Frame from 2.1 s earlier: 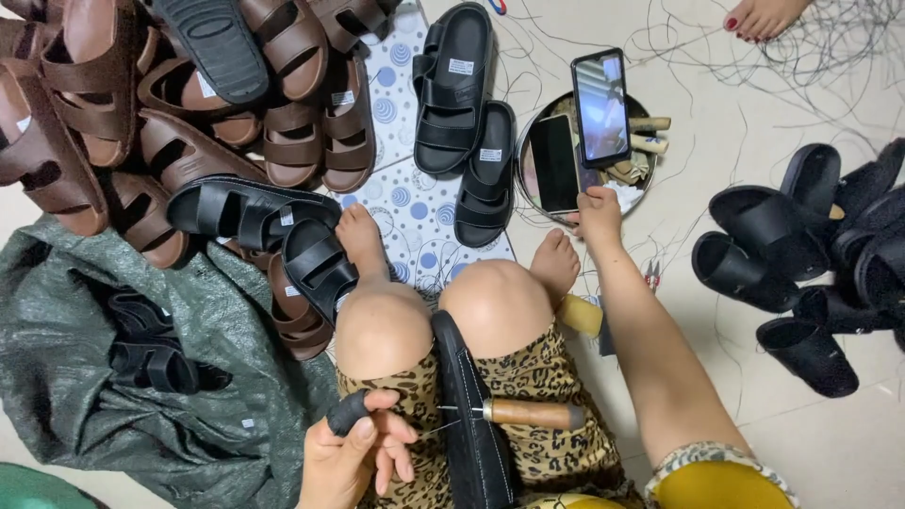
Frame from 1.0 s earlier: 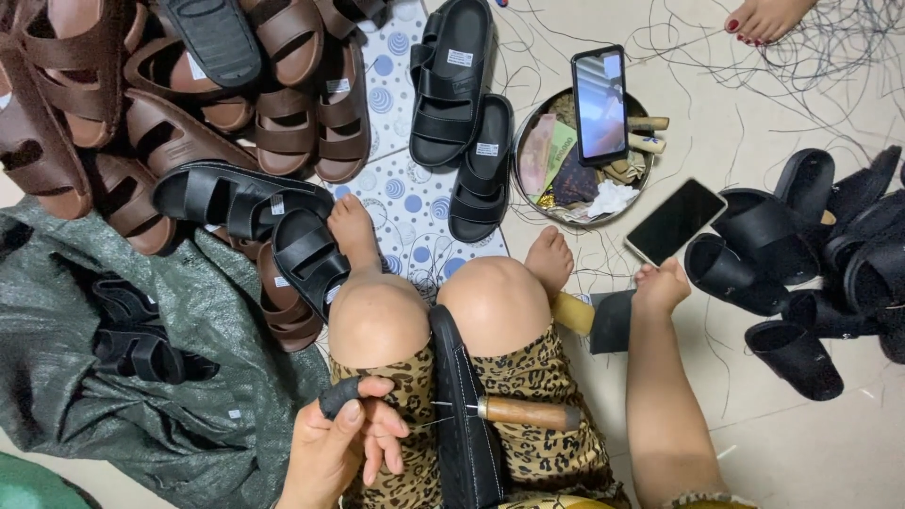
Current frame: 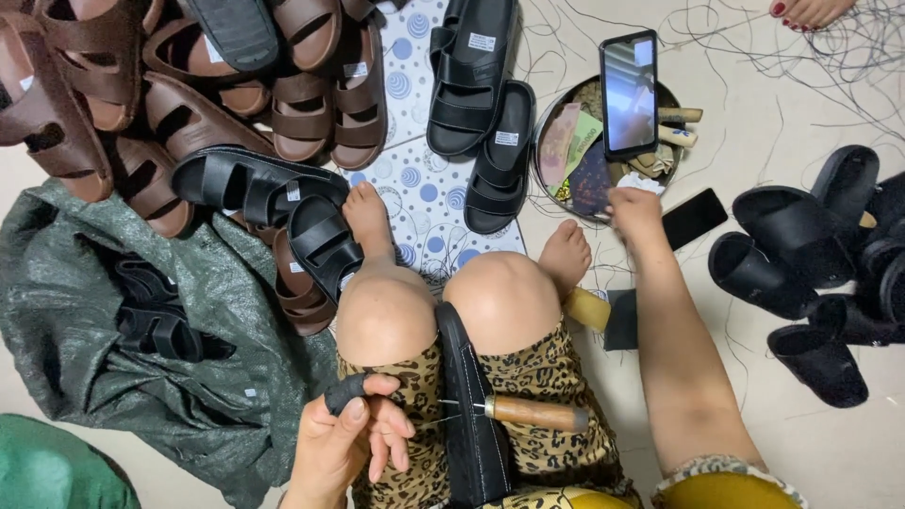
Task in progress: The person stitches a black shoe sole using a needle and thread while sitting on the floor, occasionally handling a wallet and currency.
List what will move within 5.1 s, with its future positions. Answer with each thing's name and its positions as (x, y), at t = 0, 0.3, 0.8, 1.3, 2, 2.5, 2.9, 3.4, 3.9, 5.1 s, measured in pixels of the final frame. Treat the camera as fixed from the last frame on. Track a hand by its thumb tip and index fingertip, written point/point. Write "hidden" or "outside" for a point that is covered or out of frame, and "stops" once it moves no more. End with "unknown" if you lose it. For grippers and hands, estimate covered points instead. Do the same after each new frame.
navy patterned zip wallet: (590, 182) (604, 229) outside outside outside outside outside outside outside outside
left hand: (363, 402)/(394, 384) (369, 405)/(398, 381) outside outside outside outside outside outside outside outside
right hand: (610, 193)/(607, 189) (627, 240)/(621, 244) (657, 501)/(669, 505) outside outside outside outside outside outside outside

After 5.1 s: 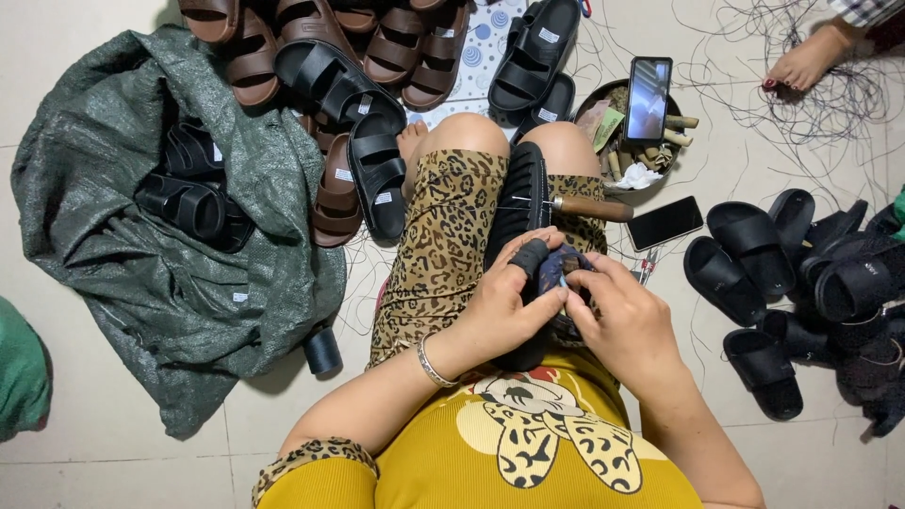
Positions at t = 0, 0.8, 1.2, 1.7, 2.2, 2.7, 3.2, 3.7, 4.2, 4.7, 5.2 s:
navy patterned zip wallet: (563, 284) (557, 296) (560, 299) (551, 298) (550, 298) (578, 101) (583, 46) (578, 78) (580, 112) (573, 109) (576, 102)
blue banknote: (564, 280) (566, 274) (570, 272) (580, 283) (659, 237) (632, 185) (628, 149) hidden hidden hidden hidden
left hand: (563, 292)/(561, 240) (566, 293)/(558, 240) (565, 296)/(559, 243) (566, 296)/(554, 246) (550, 301)/(551, 249) (548, 84)/(550, 59) (581, 15)/(566, 4) (599, 78)/(584, 48) (587, 103)/(589, 60) (582, 90)/(588, 60) (576, 97)/(588, 64)
right hand: (569, 289)/(576, 280) (574, 293)/(580, 287) (589, 286)/(586, 287) (601, 289)/(576, 294) (657, 247)/(649, 248) (635, 199)/(634, 200) (653, 171)/(651, 173) (600, 86)/(603, 76) (610, 86)/(609, 92) (588, 102)/(600, 105) (599, 97)/(595, 85)

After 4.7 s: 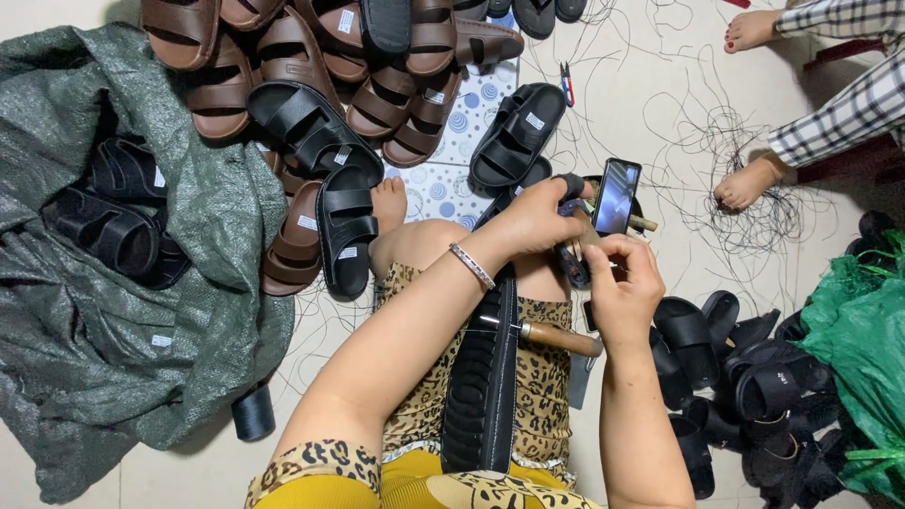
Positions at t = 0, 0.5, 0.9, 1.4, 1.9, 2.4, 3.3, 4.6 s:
yellow-brown banknote: (587, 235) hidden hidden hidden (586, 233) (609, 237) (606, 248) hidden
left hand: (585, 225)/(591, 192) (578, 227)/(590, 196) (568, 222)/(590, 195) (570, 225)/(582, 198) (573, 216)/(582, 194) (573, 214)/(582, 194) (565, 207)/(572, 183) (560, 224)/(581, 200)
right hand: (592, 243)/(603, 248) (606, 248)/(604, 236) (601, 253)/(593, 247) (580, 246)/(584, 238) (600, 244)/(599, 243) (641, 246)/(620, 249) (606, 283)/(611, 280) (585, 248)/(584, 243)

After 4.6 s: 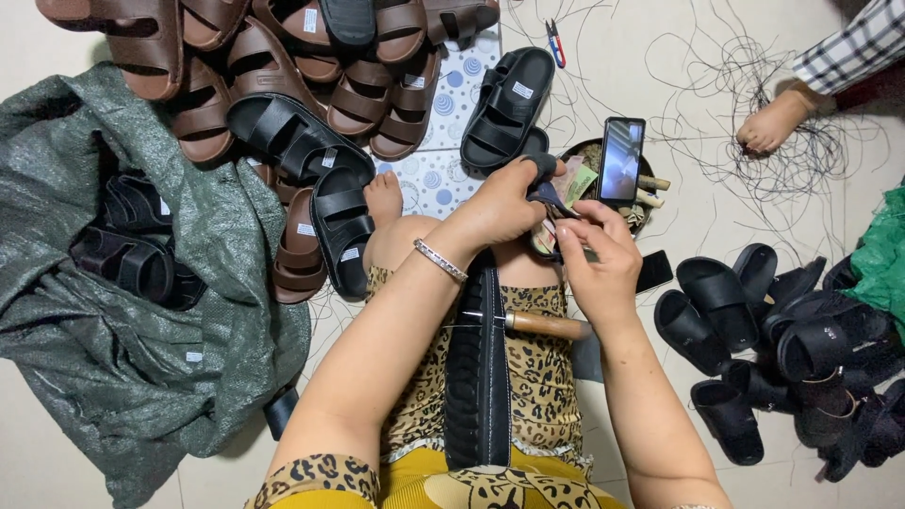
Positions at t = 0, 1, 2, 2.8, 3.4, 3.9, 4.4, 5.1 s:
left hand: (537, 203)/(559, 173) (547, 198)/(556, 174) (569, 210)/(552, 195) (559, 203)/(538, 192) (555, 205)/(541, 191) (540, 195)/(567, 179) (562, 213)/(574, 174) (556, 216)/(570, 181)
right hand: (564, 226)/(562, 221) (580, 222)/(572, 235) (612, 212)/(591, 223) (633, 242)/(634, 238) (568, 221)/(580, 213) (572, 215)/(578, 216) (562, 227)/(560, 224) (582, 223)/(592, 206)

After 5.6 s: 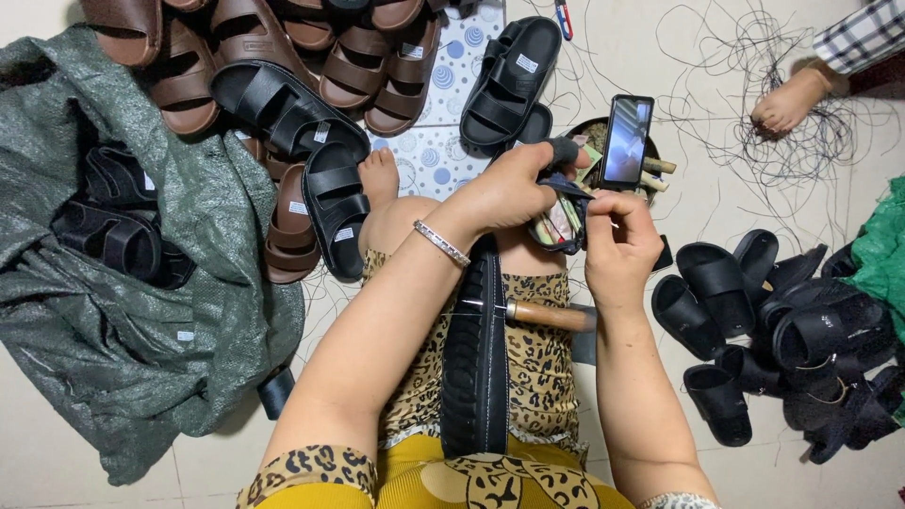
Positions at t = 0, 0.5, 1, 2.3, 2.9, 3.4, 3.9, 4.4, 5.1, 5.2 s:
navy patterned zip wallet: (560, 216) (556, 221) (563, 208) (564, 213) (562, 214) (562, 257) (554, 250) stops
pale gray-brown banknote: hidden hidden hidden (584, 207) (613, 208) (627, 197) (611, 208) (600, 207) (613, 211) (620, 208)
left hand: (551, 192)/(582, 173) (551, 190)/(576, 164) (574, 211)/(575, 161) (564, 187)/(565, 166) (569, 188)/(569, 169) (592, 230)/(597, 216) (588, 226)/(603, 194) (582, 222)/(573, 196) (581, 212)/(576, 203) (580, 211)/(577, 203)
right hand: (598, 202)/(597, 210) (564, 217)/(570, 198) (599, 210)/(604, 217) (601, 217)/(593, 214) (635, 206)/(617, 207) (627, 209)/(637, 215) (605, 219)/(607, 178) (597, 221)/(603, 192) (636, 203)/(625, 184) (655, 196)/(653, 181)

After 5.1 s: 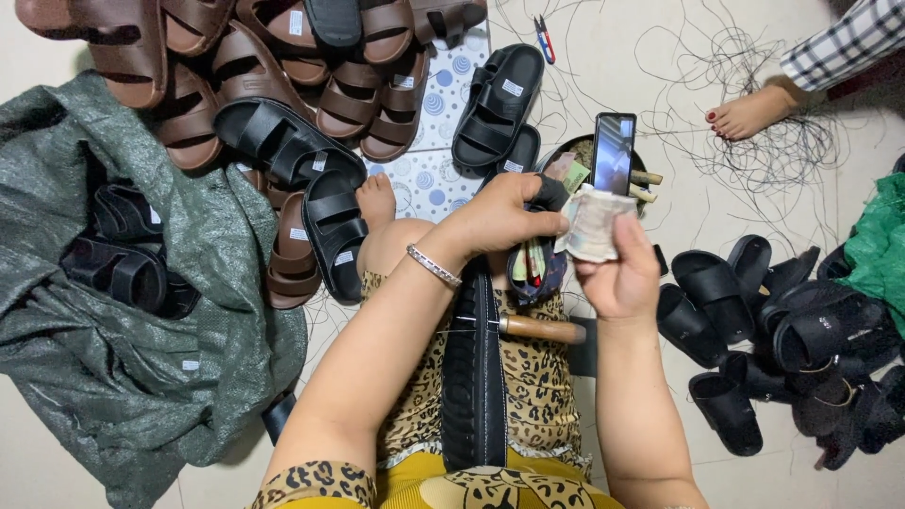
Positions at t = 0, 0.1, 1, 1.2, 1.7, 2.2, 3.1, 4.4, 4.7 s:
navy patterned zip wallet: (536, 263) (538, 266) (542, 250) (541, 256) (533, 193) (543, 194) (560, 199) (541, 209) (551, 205)
pale gray-brown banknote: (597, 225) (603, 222) (633, 221) (601, 218) (656, 189) (601, 228) (595, 229) hidden hidden
left hand: (567, 227)/(561, 219) (565, 227)/(562, 219) (562, 217)/(556, 205) (565, 225)/(557, 213) (537, 147)/(531, 144) (546, 142)/(535, 141) (560, 152)/(549, 148) (560, 228)/(554, 155) (529, 219)/(560, 136)
right hand: (618, 217)/(606, 199) (635, 209)/(632, 195) (686, 227)/(705, 214) (643, 233)/(634, 217) (663, 194)/(675, 192) (608, 242)/(628, 232) (623, 232)/(623, 220) (560, 204)/(571, 178) (582, 191)/(599, 189)

